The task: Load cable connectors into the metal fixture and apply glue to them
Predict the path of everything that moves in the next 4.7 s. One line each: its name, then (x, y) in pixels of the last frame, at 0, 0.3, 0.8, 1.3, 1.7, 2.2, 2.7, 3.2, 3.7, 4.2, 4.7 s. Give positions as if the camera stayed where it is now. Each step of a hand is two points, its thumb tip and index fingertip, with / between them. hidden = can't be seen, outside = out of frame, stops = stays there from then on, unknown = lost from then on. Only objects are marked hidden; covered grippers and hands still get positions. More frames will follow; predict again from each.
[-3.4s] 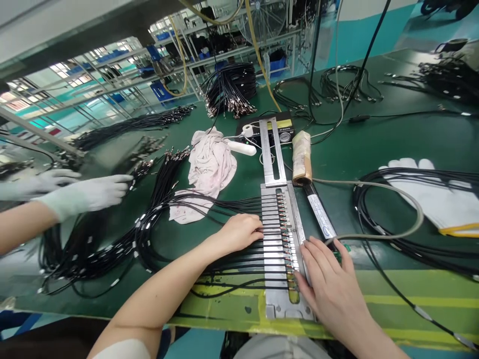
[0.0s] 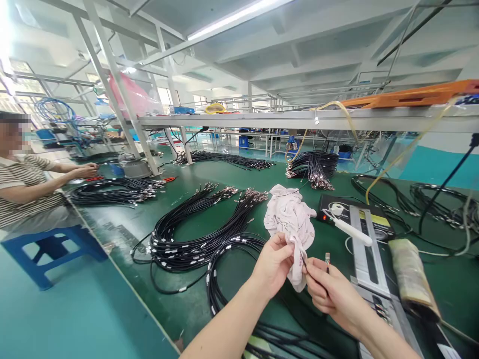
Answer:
black cable with metal connector ends: (308, 269) (304, 264) (301, 267) (303, 264) (313, 267) (303, 267) (298, 268) (301, 263) (302, 264) (299, 267) (297, 266)
right hand: (305, 259)/(311, 275) (299, 259)/(303, 273) (297, 263)/(303, 279) (301, 261)/(303, 276) (311, 258)/(307, 270) (300, 261)/(304, 275) (294, 268)/(293, 275) (301, 259)/(299, 268) (298, 262)/(298, 270) (296, 267)/(294, 270) (294, 265)/(295, 272)

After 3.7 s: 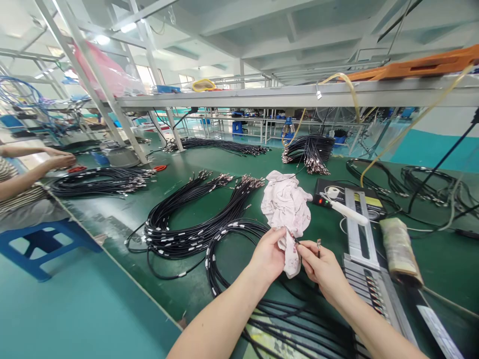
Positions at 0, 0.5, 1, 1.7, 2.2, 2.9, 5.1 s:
black cable with metal connector ends: (300, 245) (297, 248) (296, 248) (297, 249) (303, 252) (321, 260) (295, 251)
left hand: (290, 229)/(285, 228) (290, 235)/(283, 228) (288, 239)/(281, 232) (291, 230)/(284, 224) (293, 238)/(287, 227) (265, 213)/(257, 213) (286, 226)/(272, 228)
right hand: (297, 244)/(296, 251) (294, 248)/(292, 251) (293, 247)/(293, 254) (296, 246)/(296, 258) (302, 246)/(301, 257) (312, 226)/(314, 238) (293, 240)/(302, 248)

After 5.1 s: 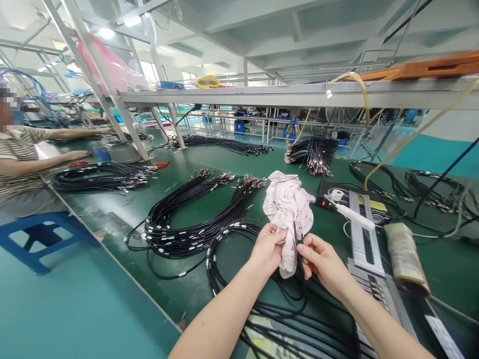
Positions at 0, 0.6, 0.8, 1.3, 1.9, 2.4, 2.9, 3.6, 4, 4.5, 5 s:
black cable with metal connector ends: (300, 255) (300, 265) (300, 264) (316, 263) (323, 264) (368, 302) (388, 320) (386, 317) (365, 293) (342, 264) (306, 215)
left hand: (291, 229)/(276, 230) (297, 237)/(289, 230) (293, 238)/(284, 234) (277, 213)/(272, 212) (334, 245)/(326, 248) (408, 314)/(383, 302) (427, 340)/(398, 328) (411, 326)/(390, 318) (396, 305)/(379, 299) (366, 247)/(353, 244) (305, 220)/(299, 229)
right hand: (298, 244)/(307, 252) (293, 250)/(301, 258) (295, 250)/(293, 255) (312, 247)/(322, 255) (317, 248)/(325, 256) (411, 285)/(399, 288) (426, 322)/(419, 334) (408, 309)/(409, 329) (402, 293)/(383, 298) (329, 274)/(328, 275) (326, 217)/(318, 204)

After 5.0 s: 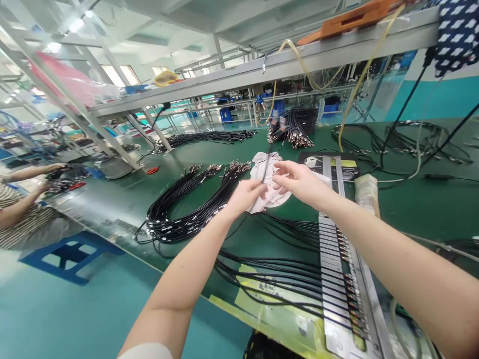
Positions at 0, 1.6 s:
right hand: (274, 179)/(270, 170) (417, 301)/(399, 292)

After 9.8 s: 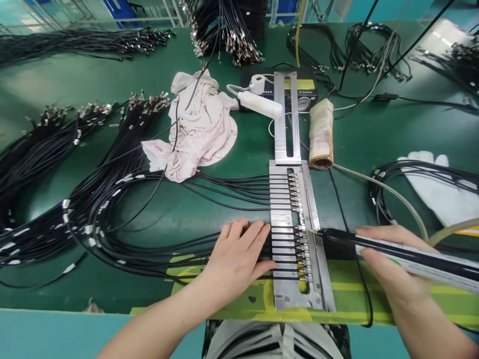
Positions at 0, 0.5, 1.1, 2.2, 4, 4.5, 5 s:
black glue dispenser pen with white label: (404, 255) (390, 256) (383, 253) (381, 253) (380, 255) (378, 255) (375, 255)
right hand: (359, 245)/(361, 233) (346, 243)/(349, 232) (339, 241)/(342, 233) (339, 242)/(342, 236) (341, 243)/(343, 237) unknown

